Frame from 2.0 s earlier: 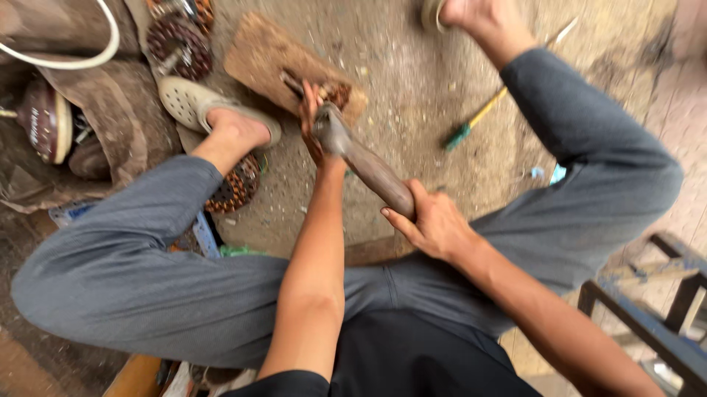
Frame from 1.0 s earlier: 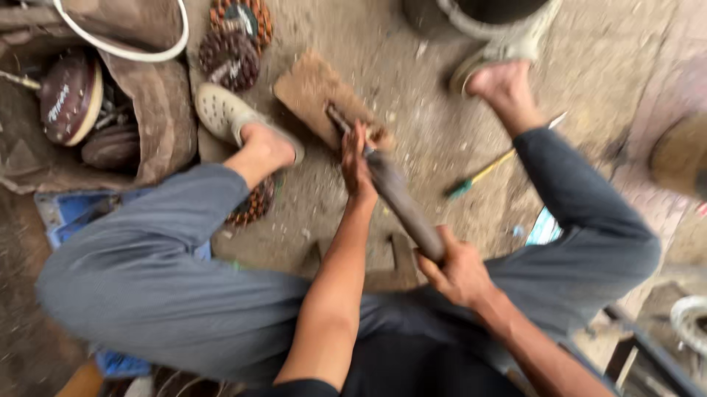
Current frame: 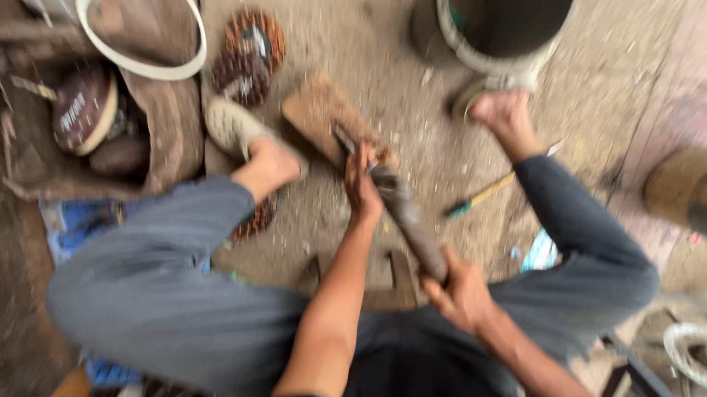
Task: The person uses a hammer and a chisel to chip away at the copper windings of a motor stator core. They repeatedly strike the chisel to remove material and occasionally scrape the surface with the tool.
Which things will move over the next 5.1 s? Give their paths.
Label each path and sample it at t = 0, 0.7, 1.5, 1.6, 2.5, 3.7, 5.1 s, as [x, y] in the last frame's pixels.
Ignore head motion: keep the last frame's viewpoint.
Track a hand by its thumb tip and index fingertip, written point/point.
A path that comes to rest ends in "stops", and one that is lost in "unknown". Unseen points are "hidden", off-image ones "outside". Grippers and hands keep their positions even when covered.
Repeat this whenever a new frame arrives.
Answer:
ball-peen hammer with dark handle: [411, 226] [403, 218] [476, 223] [469, 190] [424, 184] stops
blue-handled chisel: [371, 165] [366, 161] [361, 157] [356, 154] [395, 221] [380, 198] [358, 181]
stator core with cut copper windings and shaft: [377, 158] [375, 155] [369, 149] [369, 150] [360, 162] [354, 163] [364, 158]
left hand: [379, 161]/[361, 138] [372, 159]/[362, 139] [369, 147]/[361, 134] [368, 141]/[362, 135] [405, 223]/[398, 175] [339, 166]/[330, 148] [348, 172]/[349, 158]
right hand: [418, 269]/[427, 255] [422, 267]/[432, 253] [461, 256]/[465, 262] [457, 225]/[459, 231] [395, 181]/[377, 191] [380, 203]/[379, 198] [360, 187]/[360, 179]

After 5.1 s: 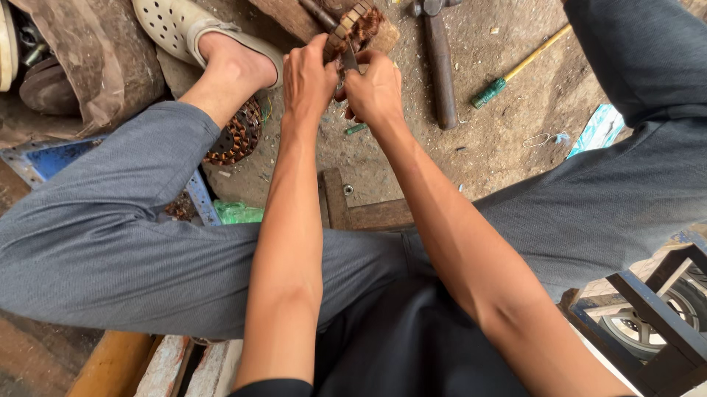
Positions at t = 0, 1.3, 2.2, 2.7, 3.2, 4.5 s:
ball-peen hammer with dark handle: [440, 57] [440, 57] [446, 36] [427, 80] [426, 83] [433, 84]
blue-handled chisel: [351, 64] [374, 30] [350, 65] [352, 35] [361, 33] [372, 37]
left hand: [337, 53]/[335, 32] [363, 44]/[360, 9] [359, 52]/[359, 28] [364, 33]/[360, 15] [364, 43]/[355, 2] [368, 44]/[371, 6]
right hand: [353, 72]/[354, 61] [345, 40]/[363, 31] [431, 65]/[454, 56] [435, 135]/[448, 112] [437, 144]/[453, 105] [453, 130]/[465, 105]

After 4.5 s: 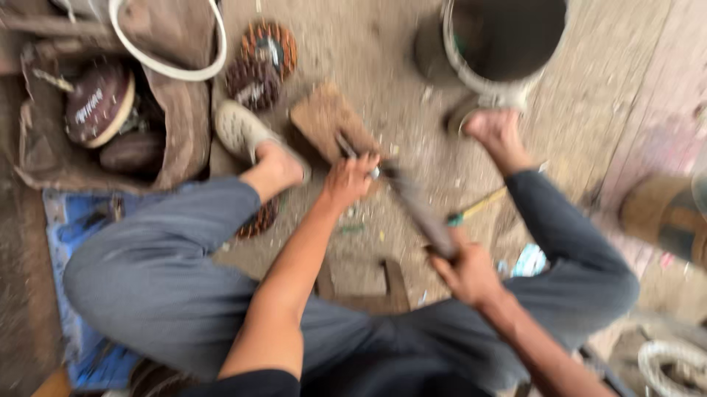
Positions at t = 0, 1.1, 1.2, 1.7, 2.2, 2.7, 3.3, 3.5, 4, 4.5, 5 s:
ball-peen hammer with dark handle: [421, 216] [401, 196] [401, 196] [401, 196] [401, 196] [401, 196] [401, 196] [401, 196] [401, 196] [401, 196] [412, 179]
blue-handled chisel: [373, 172] [369, 164] [367, 167] [367, 173] [455, 208] [391, 208] [370, 197] [365, 196] [361, 195] stops
stator core with cut copper windings and shaft: [366, 165] [355, 164] [349, 166] [353, 168] [357, 168] [345, 172] [348, 172] [348, 172] [367, 170] stops
left hand: [370, 176]/[376, 154] [340, 182]/[330, 158] [342, 177]/[332, 155] [349, 178]/[350, 160] [347, 182]/[343, 164] [334, 184]/[328, 169] [337, 187]/[333, 171] [339, 185]/[334, 168] [365, 178]/[363, 153] [365, 186]/[366, 165] [367, 185]/[367, 166]
right hand: [430, 249]/[439, 233] [380, 175]/[390, 143] [365, 178]/[364, 149] [359, 146]/[360, 144] [458, 211]/[466, 207] [400, 221]/[395, 204] [378, 217]/[376, 200] [375, 212]/[372, 196] [362, 198]/[362, 191] [395, 173]/[400, 180] [399, 194]/[414, 203]

